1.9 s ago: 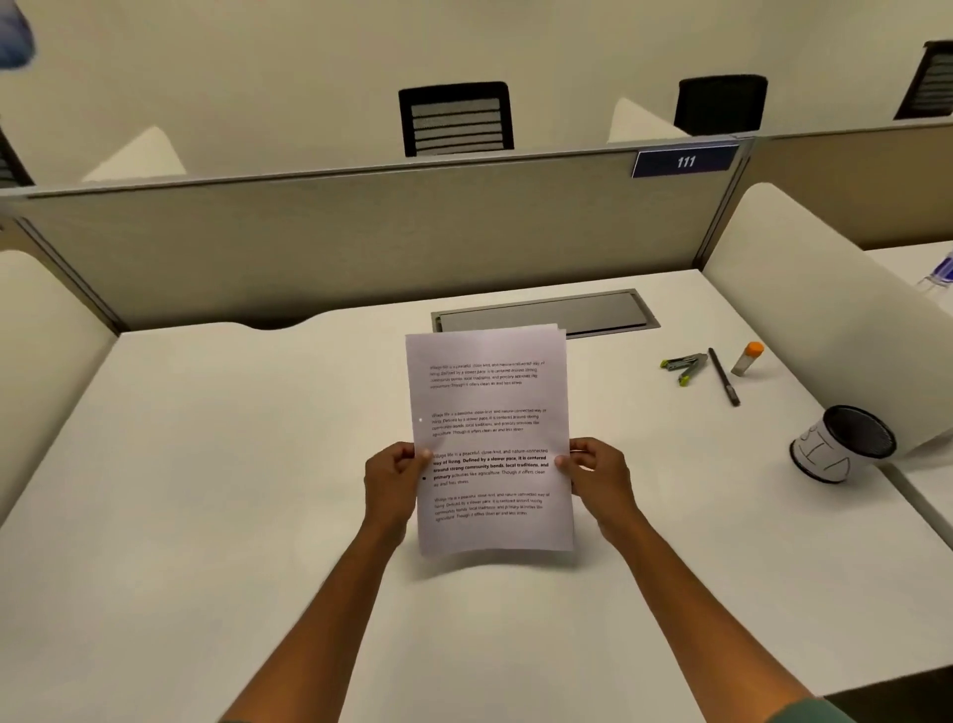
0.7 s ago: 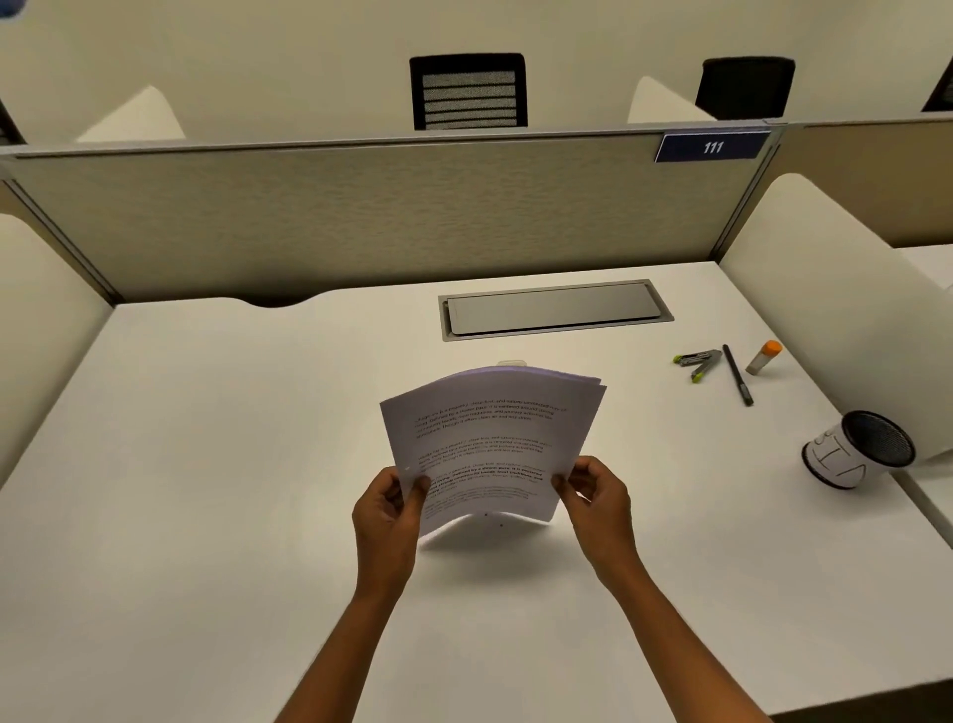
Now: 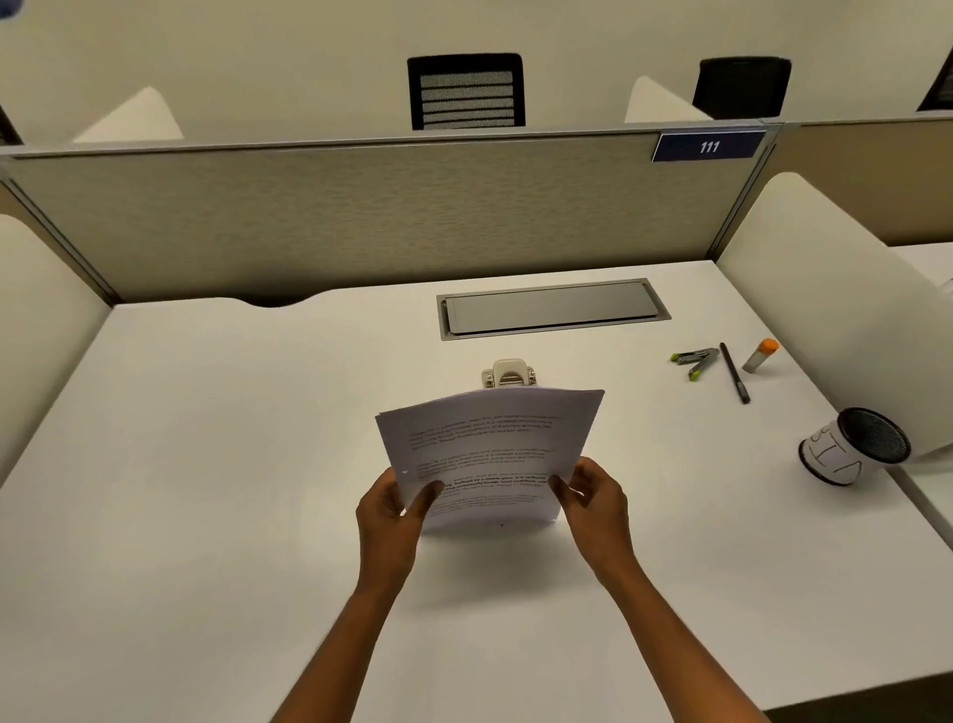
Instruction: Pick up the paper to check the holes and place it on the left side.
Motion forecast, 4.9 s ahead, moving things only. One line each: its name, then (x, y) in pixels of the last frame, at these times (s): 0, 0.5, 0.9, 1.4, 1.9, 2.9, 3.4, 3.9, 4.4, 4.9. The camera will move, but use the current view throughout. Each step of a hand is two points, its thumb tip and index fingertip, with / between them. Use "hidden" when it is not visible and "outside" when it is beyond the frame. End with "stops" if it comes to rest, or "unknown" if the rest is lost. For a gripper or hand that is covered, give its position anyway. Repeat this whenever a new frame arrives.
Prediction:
printed white paper sheets: (490, 461) (490, 458) (491, 458) (491, 462) (487, 459) (483, 465) (490, 474) (475, 466) (411, 432) (338, 424)
left hand: (435, 483)/(430, 471) (432, 477)/(430, 465) (427, 477)/(432, 464) (424, 487)/(429, 469) (422, 489)/(430, 474) (422, 494)/(426, 499) (419, 510)/(431, 514) (406, 505)/(406, 499) (343, 486)/(344, 477) (272, 484)/(269, 470)
right hand: (551, 477)/(553, 469) (551, 479)/(550, 473) (550, 481)/(548, 466) (550, 490)/(547, 481) (553, 494)/(549, 489) (560, 502)/(555, 487) (564, 512)/(560, 497) (546, 494)/(548, 468) (492, 473)/(495, 464) (425, 472)/(427, 465)

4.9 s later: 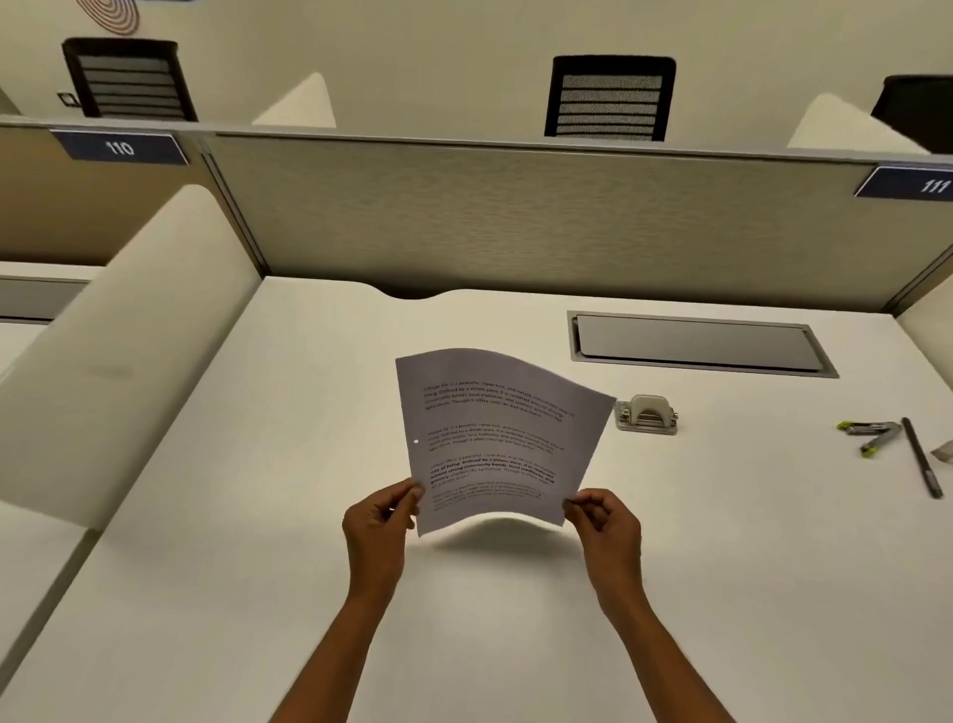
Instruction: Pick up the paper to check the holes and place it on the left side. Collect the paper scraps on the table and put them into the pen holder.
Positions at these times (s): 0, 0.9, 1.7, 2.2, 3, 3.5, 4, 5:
printed white paper sheets: (496, 446) (452, 427) (329, 404) (297, 392) (301, 393) (288, 388) stops
left hand: (417, 492)/(418, 477) (381, 455)/(379, 454) (257, 417)/(251, 413) (232, 400)/(225, 398) (239, 388)/(221, 378) (351, 390)/(314, 353) (468, 440)/(435, 384) (633, 527)/(583, 473)
right hand: (566, 509)/(572, 503) (517, 482)/(522, 472) (376, 445)/(380, 436) (335, 425)/(340, 416) (343, 402)/(362, 392) (389, 400)/(426, 363) (499, 440)/(545, 400) (681, 518)/(707, 468)

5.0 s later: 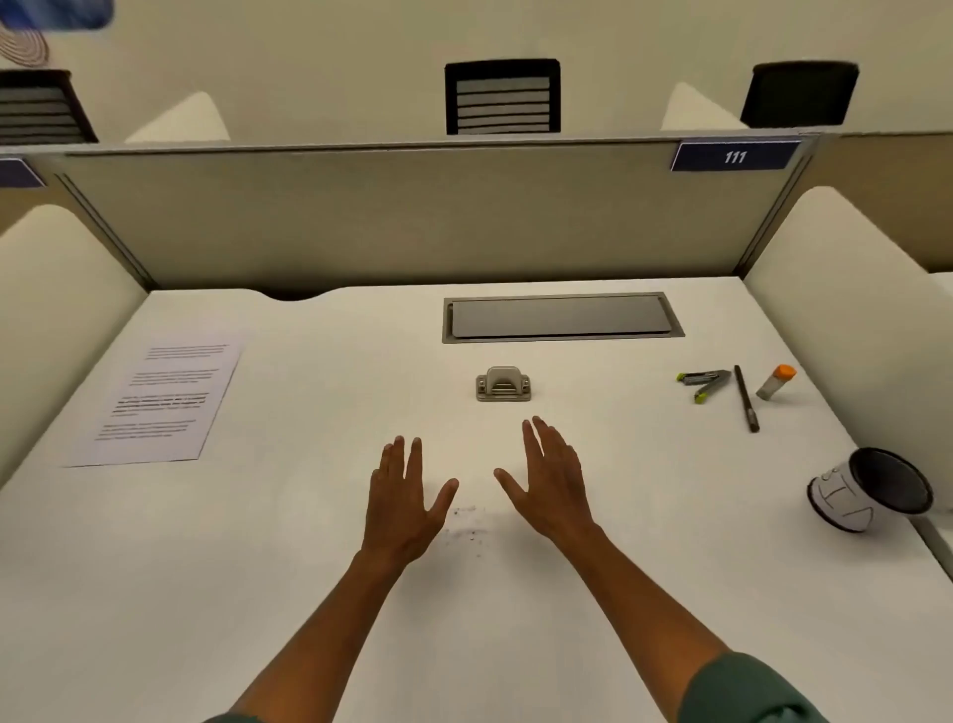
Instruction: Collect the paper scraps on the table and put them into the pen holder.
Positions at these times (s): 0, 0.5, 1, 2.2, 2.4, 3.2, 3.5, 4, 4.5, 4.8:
small paper scraps: (469, 526) (469, 526) (458, 526) (464, 529) (468, 527) (741, 459) (897, 470) (857, 476) (455, 526) (455, 526)
left hand: (451, 480)/(412, 437) (441, 536)/(424, 496) (440, 534)/(440, 505) (437, 526)/(442, 529) (434, 526)/(442, 531) (674, 472)/(680, 476) (842, 474)/(849, 475) (876, 465)/(877, 467) (870, 451)/(866, 433) (798, 431)/(791, 410)
right hand: (500, 468)/(529, 422) (466, 533)/(481, 488) (464, 535)/(467, 514) (473, 530)/(472, 537) (480, 527)/(478, 535) (750, 455)/(749, 455) (923, 466)/(920, 467) (921, 470)/(912, 470) (922, 480)/(919, 472) (892, 447)/(899, 440)

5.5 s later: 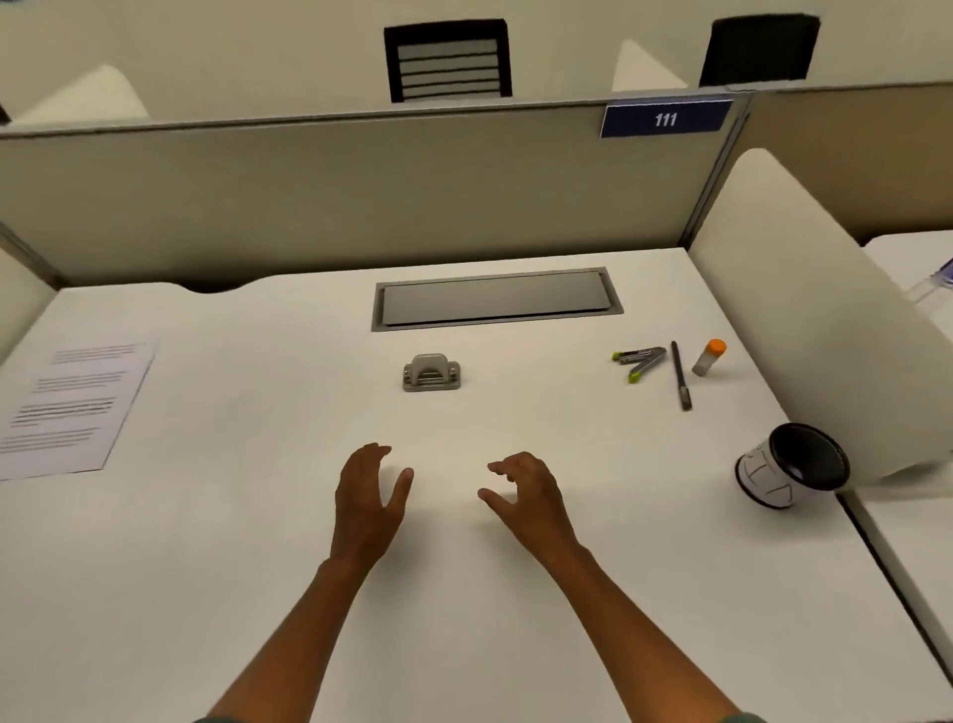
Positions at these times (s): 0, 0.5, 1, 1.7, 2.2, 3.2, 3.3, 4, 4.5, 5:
small paper scraps: (375, 524) (375, 524) (375, 527) (378, 527) (422, 493) (805, 440) (817, 441) (800, 453) (374, 525) (374, 525)
left hand: (406, 474)/(389, 452) (308, 521)/(294, 489) (309, 528)/(296, 488) (308, 528)/(295, 487) (323, 514)/(308, 474) (636, 459)/(617, 406) (654, 460)/(636, 406) (684, 467)/(666, 413) (632, 463)/(611, 410) (487, 466)/(466, 419)
right hand: (482, 494)/(489, 470) (387, 530)/(396, 501) (364, 534)/(367, 519) (374, 535)/(370, 537) (402, 501)/(401, 495) (808, 439)/(814, 435) (823, 441)/(826, 437) (824, 453)/(823, 449) (828, 449)/(828, 440) (568, 457)/(573, 438)

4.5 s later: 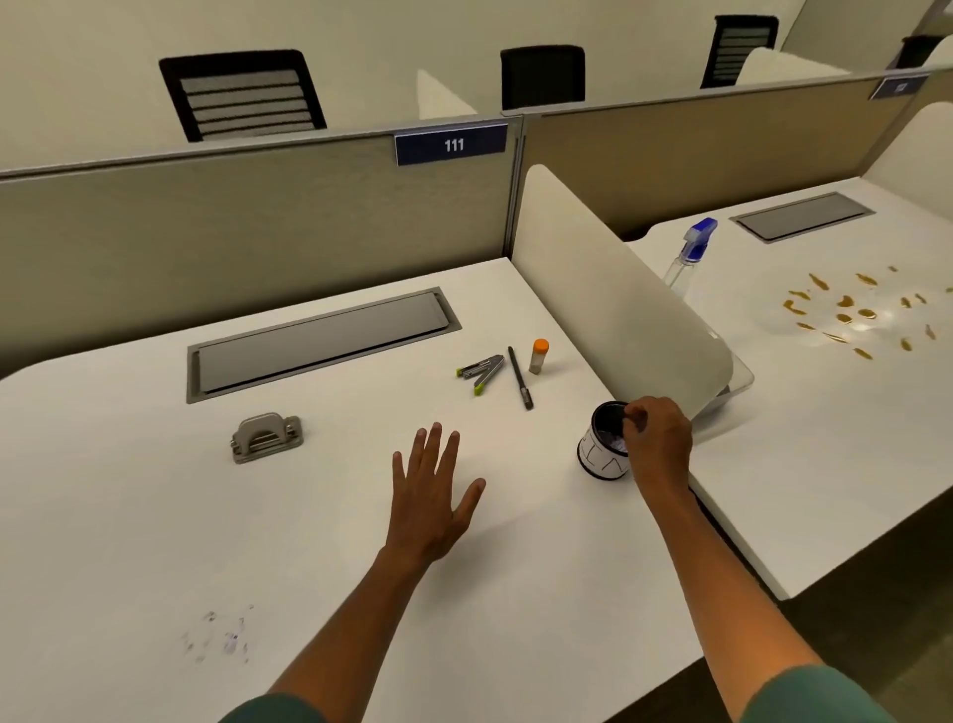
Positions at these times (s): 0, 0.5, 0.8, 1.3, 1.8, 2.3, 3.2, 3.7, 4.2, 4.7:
small paper scraps: (222, 637) (222, 637) (222, 637) (222, 637) (222, 637) (222, 637) (225, 637) (306, 554) (493, 463) (635, 414)
left hand: (477, 480)/(451, 432) (330, 528)/(302, 482) (219, 585)/(191, 539) (149, 654)/(128, 611) (173, 670)/(161, 636) (194, 666)/(188, 637) (198, 642)/(201, 645) (251, 576)/(250, 581) (463, 473)/(463, 475) (598, 421)/(600, 420)
right hand: (633, 420)/(631, 412) (414, 492)/(415, 473) (294, 586)/(300, 553) (227, 642)/(236, 600) (223, 635)/(225, 638) (228, 668)/(239, 621) (229, 631)/(232, 639) (306, 556)/(301, 560) (496, 461)/(494, 462) (641, 414)/(638, 416)

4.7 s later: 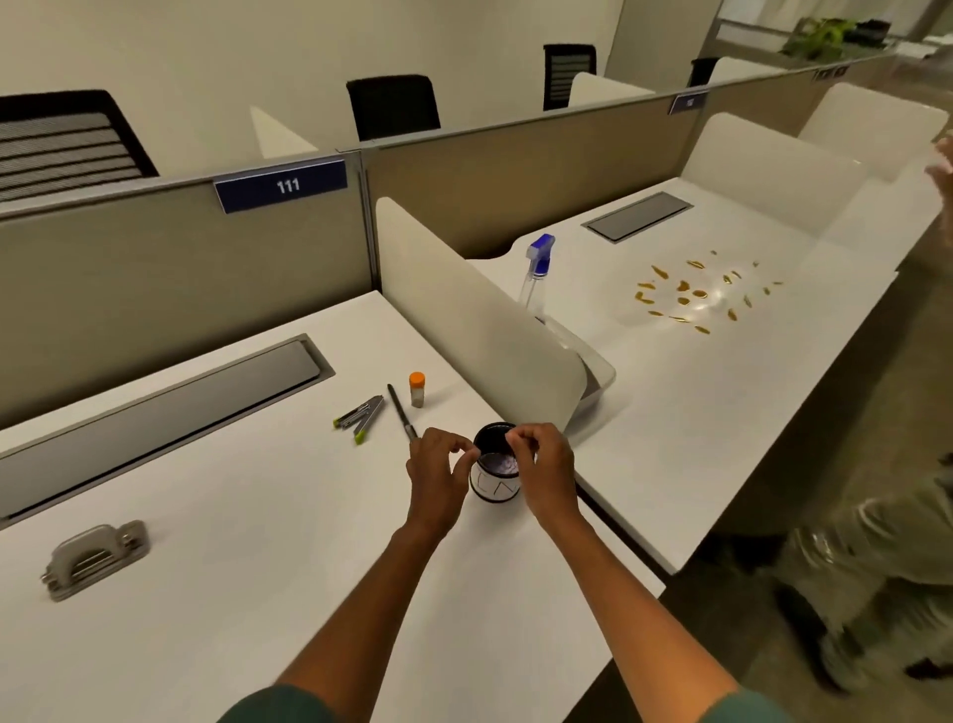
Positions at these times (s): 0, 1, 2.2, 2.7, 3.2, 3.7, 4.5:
small paper scraps: (506, 437) (502, 438) outside outside outside outside outside
left hand: (475, 451)/(474, 451) (487, 443)/(490, 433) (193, 625)/(186, 606) outside outside outside outside
right hand: (513, 436)/(511, 437) (511, 439)/(504, 431) (233, 610)/(246, 573) outside/(116, 718) outside outside outside

